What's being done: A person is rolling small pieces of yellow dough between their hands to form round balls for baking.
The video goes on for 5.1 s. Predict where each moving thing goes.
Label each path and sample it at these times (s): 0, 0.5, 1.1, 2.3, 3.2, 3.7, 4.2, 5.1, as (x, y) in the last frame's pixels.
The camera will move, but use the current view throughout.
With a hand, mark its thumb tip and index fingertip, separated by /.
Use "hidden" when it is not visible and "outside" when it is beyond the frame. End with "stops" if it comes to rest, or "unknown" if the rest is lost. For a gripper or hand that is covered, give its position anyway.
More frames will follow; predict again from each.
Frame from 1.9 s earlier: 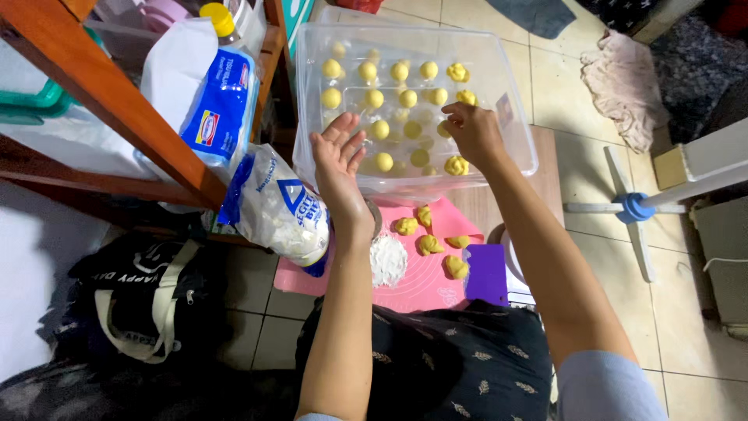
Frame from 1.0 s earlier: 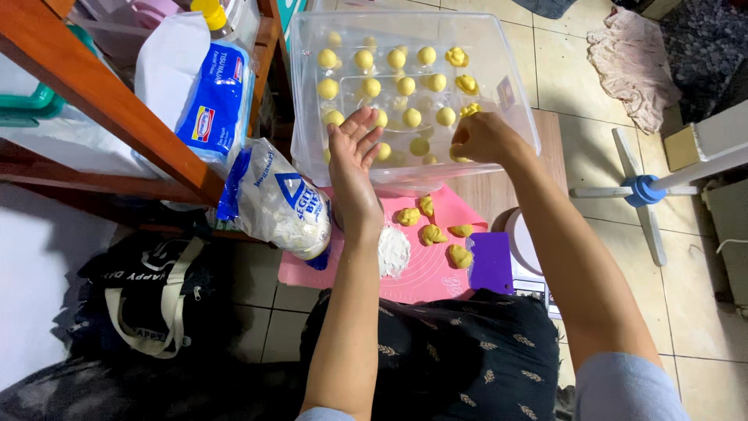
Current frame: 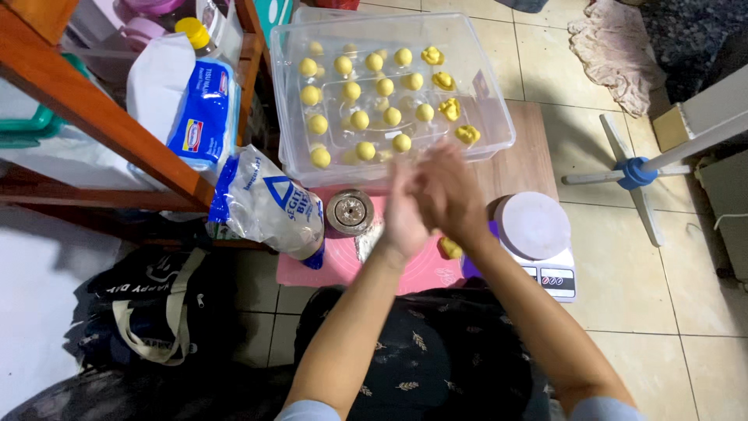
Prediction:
yellow dough piece: hidden hidden hidden hidden hidden (434, 212) (429, 212) (422, 224)
left hand: (399, 140)/(446, 145) (408, 161)/(447, 148) (413, 162)/(455, 151) (399, 167)/(454, 152) (400, 165)/(449, 149) (418, 157)/(467, 165) (390, 165)/(445, 151) (387, 166)/(437, 147)
right hand: (427, 183)/(416, 165) (393, 222)/(392, 207) (397, 218)/(399, 206) (407, 225)/(410, 207) (404, 225)/(407, 207) (399, 224)/(414, 194) (400, 224)/(422, 192) (399, 231)/(419, 197)

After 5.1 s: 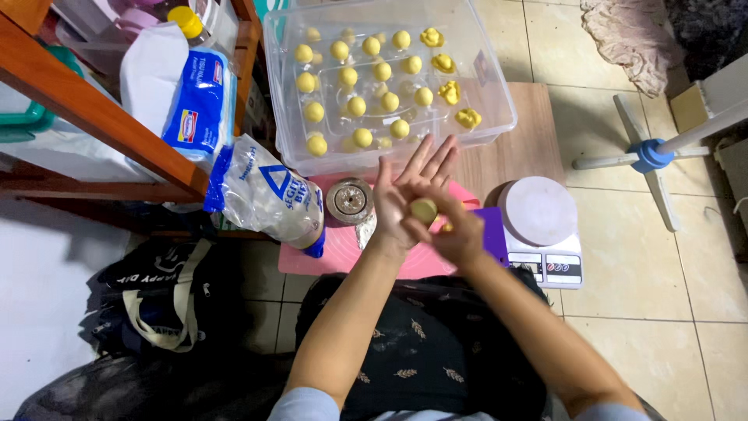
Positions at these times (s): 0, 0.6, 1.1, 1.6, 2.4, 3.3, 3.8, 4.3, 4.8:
yellow dough piece: (423, 210) (420, 212) (445, 195) (429, 210) (430, 204) (435, 198) (431, 199) (421, 215) (435, 194)
left hand: (387, 152)/(439, 131) (397, 151)/(448, 142) (411, 157)/(461, 152) (393, 154)/(441, 130) (407, 150)/(457, 130) (418, 149)/(471, 146) (395, 153)/(446, 138) (401, 151)/(452, 134) (397, 156)/(452, 141)
right hand: (400, 218)/(420, 183) (397, 212)/(420, 177) (412, 187)/(429, 155) (406, 211)/(420, 184) (405, 197)/(435, 165) (404, 192)/(421, 162) (416, 198)/(427, 174) (391, 210)/(405, 179) (401, 196)/(418, 168)

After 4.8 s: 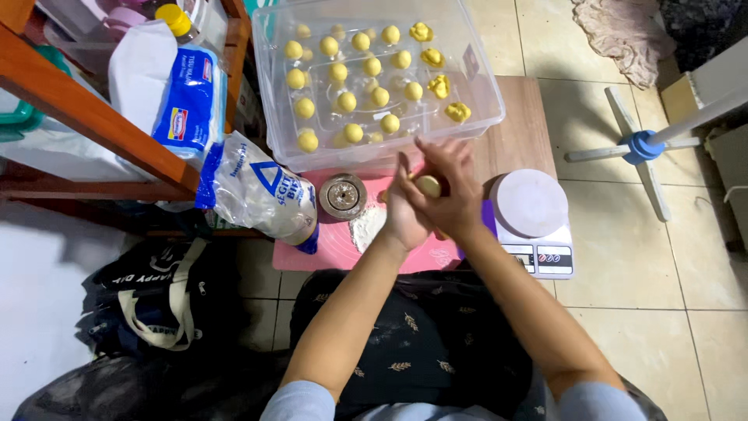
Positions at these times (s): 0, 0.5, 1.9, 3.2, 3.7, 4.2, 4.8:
yellow dough piece: (427, 187) (409, 210) (398, 191) (440, 166) (433, 169) (438, 159) (432, 166)
left hand: (389, 150)/(443, 134) (379, 143)/(435, 123) (362, 138)/(416, 118) (432, 149)/(435, 154) (427, 142)/(443, 158) (431, 151)/(440, 139) (429, 145)/(442, 143)
right hand: (393, 189)/(409, 161) (389, 217)/(399, 179) (464, 148)/(477, 114) (429, 174)/(444, 151) (441, 168)/(442, 162) (438, 167)/(452, 153) (464, 163)/(459, 153)

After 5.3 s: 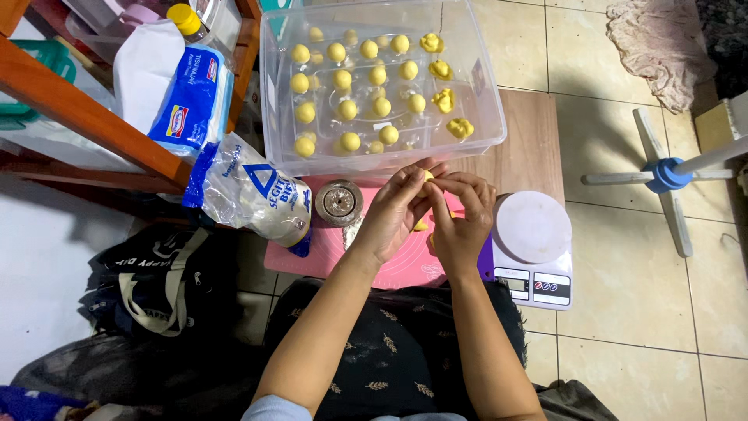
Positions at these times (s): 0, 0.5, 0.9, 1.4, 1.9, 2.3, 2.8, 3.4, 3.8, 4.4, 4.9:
yellow dough piece: (425, 180) (428, 175) (427, 172) (378, 209) hidden hidden hidden (374, 218) (423, 117) (425, 136) (425, 136)
left hand: (421, 171)/(432, 160) (378, 162)/(411, 141) (386, 172)/(413, 143) (332, 159)/(336, 116) (288, 141)/(322, 110) (280, 140)/(317, 108) (293, 138)/(331, 111) (278, 133)/(326, 99) (278, 121)/(322, 93) (294, 124)/(333, 98) (300, 122)/(341, 97)
right hand: (426, 184)/(433, 180) (434, 183)/(437, 165) (445, 179)/(450, 163) (391, 210)/(389, 197) (364, 246)/(370, 243) (362, 243)/(359, 248) (367, 251)/(368, 253) (388, 217)/(387, 210) (434, 123)/(437, 93) (430, 131)/(441, 123) (460, 124)/(464, 113)

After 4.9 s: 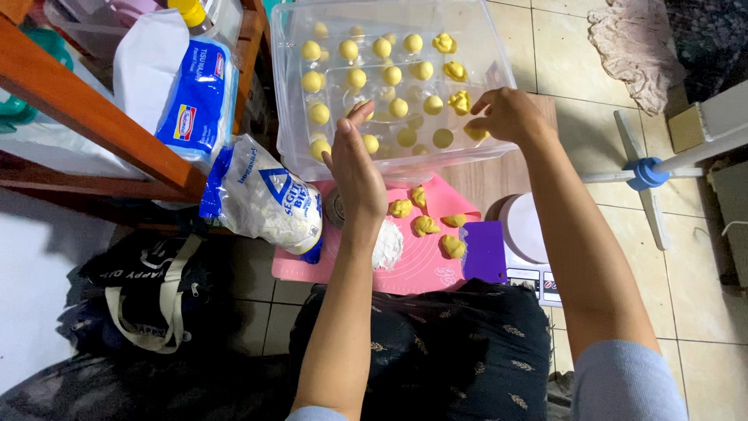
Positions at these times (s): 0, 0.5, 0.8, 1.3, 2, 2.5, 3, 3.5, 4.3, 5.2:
yellow dough piece: (477, 131) (477, 104) (417, 185) hidden hidden hidden hidden hidden hidden hidden
left hand: (340, 127)/(374, 100) (363, 129)/(392, 109) (394, 140)/(430, 114) (436, 182)/(479, 178) (420, 177)/(453, 171) (413, 173)/(462, 167) (415, 167)/(478, 168) (433, 181)/(477, 175) (400, 178)/(445, 173) (396, 170)/(456, 157)
right hand: (471, 126)/(474, 115) (487, 104)/(485, 84) (432, 194)/(433, 164) (436, 195)/(428, 177) (402, 222)/(405, 210) (387, 243)/(385, 231) (398, 232)/(401, 222) (418, 206)/(417, 193) (423, 229)/(418, 213) (407, 238)/(411, 221)

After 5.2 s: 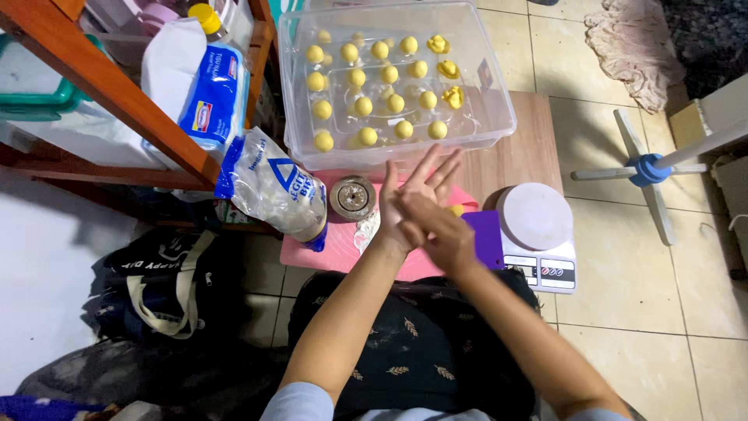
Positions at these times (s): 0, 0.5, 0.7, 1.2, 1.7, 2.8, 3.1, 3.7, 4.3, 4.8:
left hand: (388, 152)/(444, 140) (412, 164)/(446, 148) (383, 157)/(438, 141) (387, 157)/(441, 141) (406, 159)/(454, 148) (386, 158)/(444, 141) (392, 153)/(451, 145) (417, 159)/(466, 159) (385, 160)/(443, 143) (392, 154)/(445, 142)
right hand: (400, 215)/(403, 199) (400, 210)/(405, 192) (407, 207)/(419, 183) (398, 212)/(419, 179) (410, 199)/(424, 175) (392, 211)/(413, 176) (397, 204)/(418, 171) (402, 192)/(416, 161) (399, 192)/(418, 160) (403, 210)/(416, 179)

